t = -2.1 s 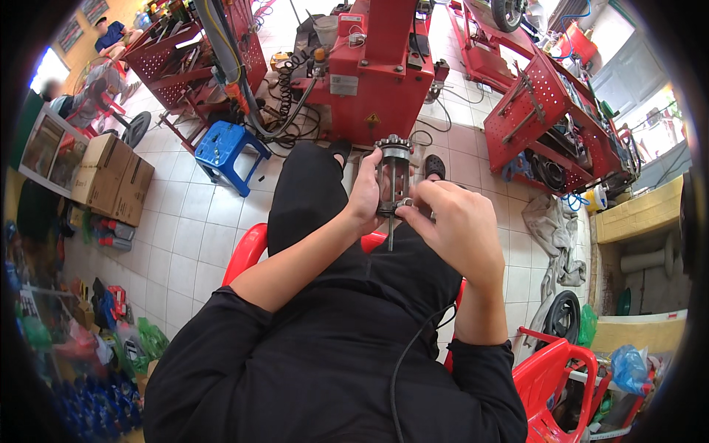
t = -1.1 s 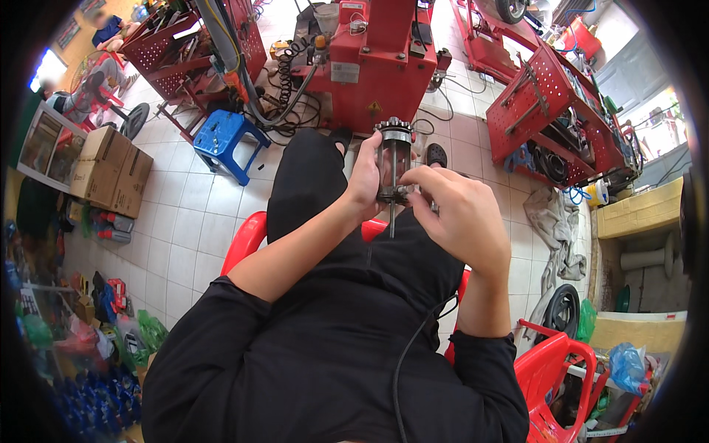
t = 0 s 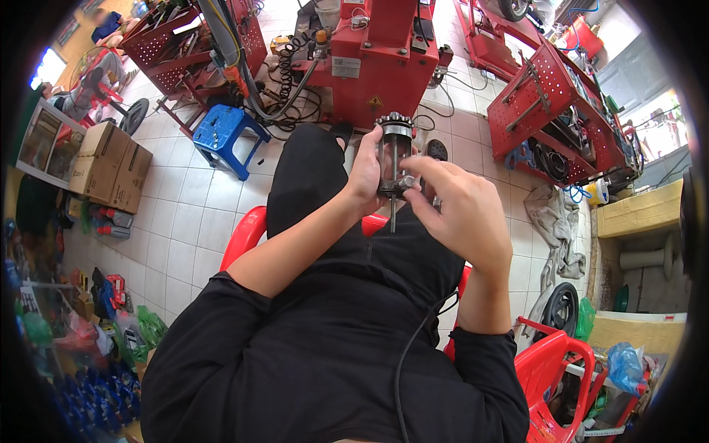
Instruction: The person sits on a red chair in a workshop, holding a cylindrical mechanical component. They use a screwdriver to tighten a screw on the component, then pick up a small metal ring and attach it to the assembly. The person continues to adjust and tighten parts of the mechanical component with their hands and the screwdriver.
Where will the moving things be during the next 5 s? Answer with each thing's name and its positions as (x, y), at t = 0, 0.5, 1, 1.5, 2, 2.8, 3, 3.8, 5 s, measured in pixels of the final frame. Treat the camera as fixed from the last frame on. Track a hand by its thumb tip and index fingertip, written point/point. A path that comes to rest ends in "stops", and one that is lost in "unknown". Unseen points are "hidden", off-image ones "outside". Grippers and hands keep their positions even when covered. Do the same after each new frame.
right hand: (409, 189)/(425, 185) (410, 194)/(422, 180) (411, 195)/(422, 183) (407, 192)/(424, 182) (412, 189)/(426, 183) (418, 187)/(424, 178) (411, 187)/(420, 177) (414, 187)/(423, 176) (413, 174)/(419, 163)

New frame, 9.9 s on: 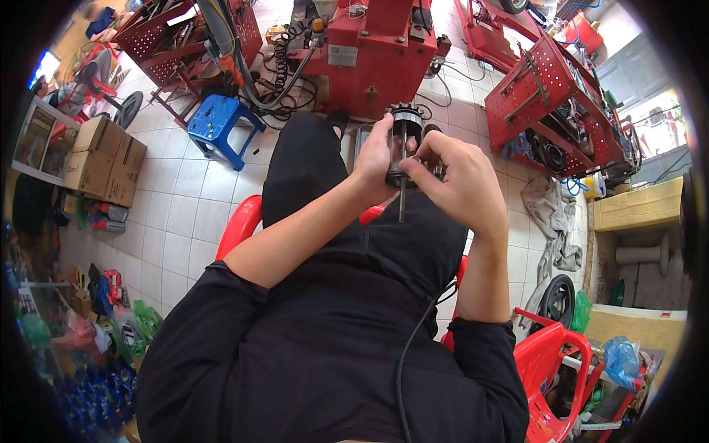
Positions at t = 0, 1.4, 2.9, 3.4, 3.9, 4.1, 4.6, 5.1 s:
cylindrical metal assembly with sprocket, clamp ring and rod: (404, 147) (401, 147) (400, 147) (398, 140) (389, 127) (386, 121) (386, 124) (378, 113)
left hand: (386, 114)/(415, 138) (383, 117)/(421, 133) (384, 117)/(420, 134) (380, 104)/(407, 128) (365, 95)/(393, 110) (361, 90)/(392, 107) (352, 81)/(408, 103) (335, 88)/(368, 95)
right hand: (413, 167)/(420, 158) (406, 159)/(420, 158) (416, 162)/(414, 154) (419, 171)/(425, 142) (400, 167)/(417, 157) (397, 161)/(416, 151) (438, 144)/(446, 134) (426, 145)/(431, 128)

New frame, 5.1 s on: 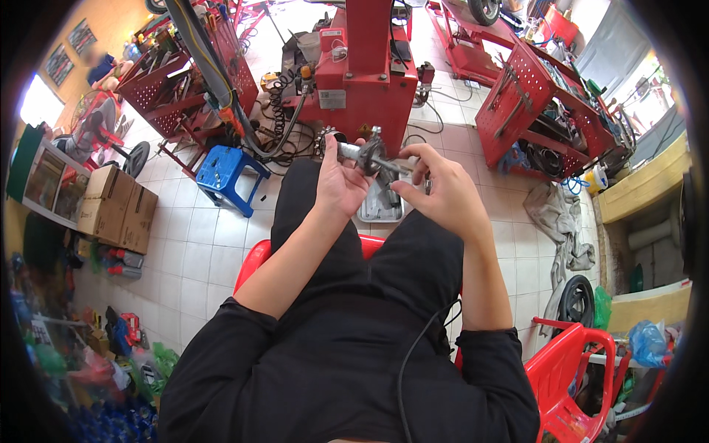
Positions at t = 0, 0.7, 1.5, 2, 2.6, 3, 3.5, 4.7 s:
cylindrical metal assembly with sprocket, clamp ring and rod: (363, 155) (381, 167) (410, 175) (387, 208) (391, 175) (393, 173) (394, 174) (401, 168)
small metal socket tool: hidden hidden (439, 188) (436, 192) (431, 197) (429, 197) (418, 201) (429, 194)
left hand: (324, 137)/(354, 139) (344, 147)/(391, 147) (375, 176)/(399, 174) (389, 220)/(399, 181) (402, 187)/(396, 150) (406, 185)/(398, 147) (407, 182)/(397, 146) (374, 173)/(364, 166)
right hand: (406, 179)/(410, 162) (395, 199)/(403, 141) (412, 202)/(408, 147) (406, 230)/(377, 182) (393, 203)/(402, 153) (390, 203)/(400, 150) (391, 196)/(394, 144) (398, 189)/(407, 144)

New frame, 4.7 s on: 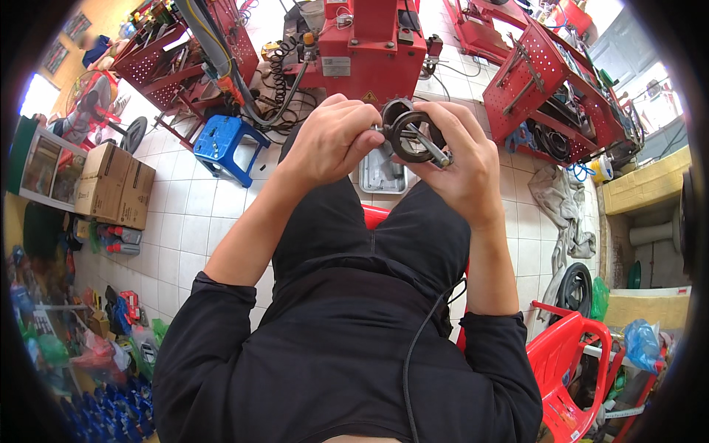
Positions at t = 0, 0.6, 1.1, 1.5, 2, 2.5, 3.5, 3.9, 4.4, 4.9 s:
left hand: (383, 136)/(372, 129) (391, 131)/(378, 120) (415, 150)/(384, 92) (434, 150)/(413, 94) (371, 135)/(373, 108) (377, 138)/(383, 113) (378, 133)/(371, 113) (382, 131)/(376, 115) (380, 136)/(383, 116) (424, 163)/(421, 119)
right hand: (408, 155)/(420, 106) (413, 149)/(428, 103) (412, 148)/(427, 101) (429, 147)/(425, 102) (416, 148)/(429, 101) stops

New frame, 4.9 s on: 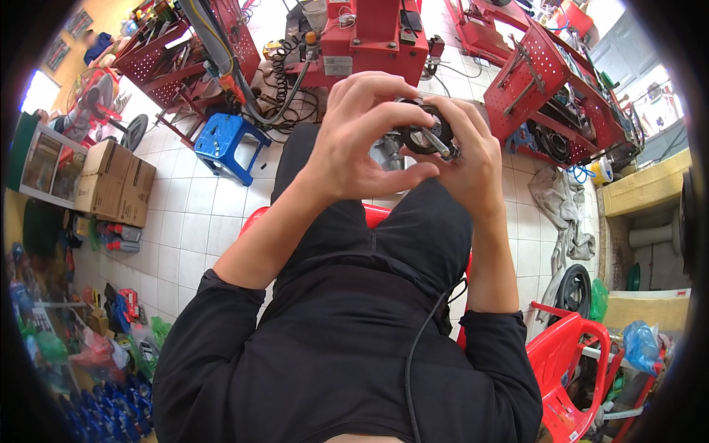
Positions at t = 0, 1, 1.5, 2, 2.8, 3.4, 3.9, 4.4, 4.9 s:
left hand: (427, 160)/(424, 118) (429, 149)/(421, 100) (424, 148)/(428, 123) (411, 152)/(428, 138) (408, 161)/(428, 138) (407, 155)/(428, 141) (413, 150)/(430, 138) (410, 146)/(430, 137) (418, 142)/(429, 130)

